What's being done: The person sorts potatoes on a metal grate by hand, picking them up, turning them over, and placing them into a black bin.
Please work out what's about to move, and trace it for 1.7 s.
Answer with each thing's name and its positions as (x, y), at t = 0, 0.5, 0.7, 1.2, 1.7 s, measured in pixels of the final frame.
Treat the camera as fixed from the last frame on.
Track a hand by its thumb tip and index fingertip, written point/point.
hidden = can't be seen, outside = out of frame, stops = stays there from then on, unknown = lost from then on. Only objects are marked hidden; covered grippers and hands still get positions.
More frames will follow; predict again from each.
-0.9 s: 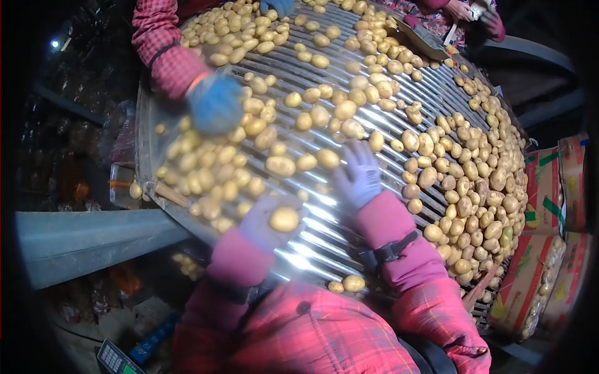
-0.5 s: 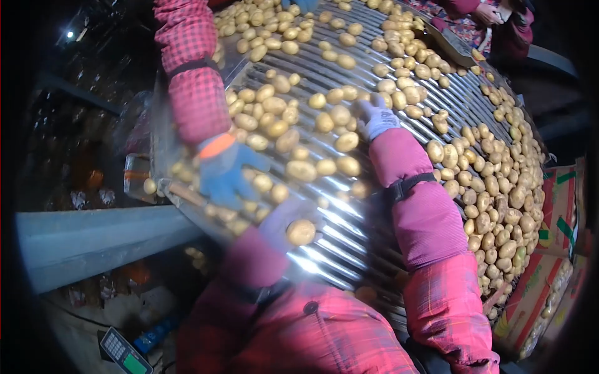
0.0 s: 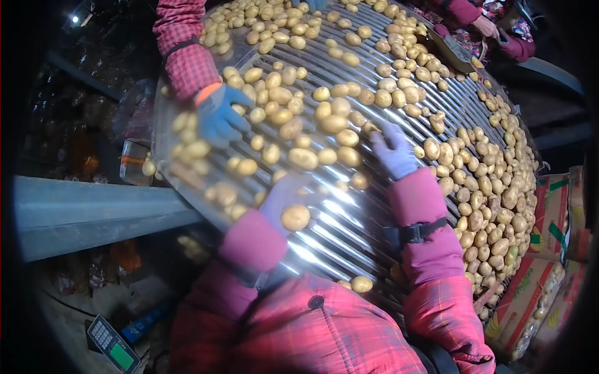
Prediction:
round yellow potato: (296, 217) (292, 215) (289, 215) (282, 206) (275, 242)
oval yellow potato: (348, 156) (310, 178) (294, 187) (279, 178) (274, 210)
tan yellow potato: hidden hidden (343, 102) (322, 155) (297, 221)
left hand: (288, 175)/(310, 176) (286, 174)/(307, 174) (280, 172)/(303, 174) (256, 170)/(290, 168) (253, 193)/(285, 198)
right hand: (372, 134)/(374, 121) (325, 138)/(324, 119) (324, 141)/(321, 118) (329, 111)/(333, 100) (371, 145)/(392, 132)

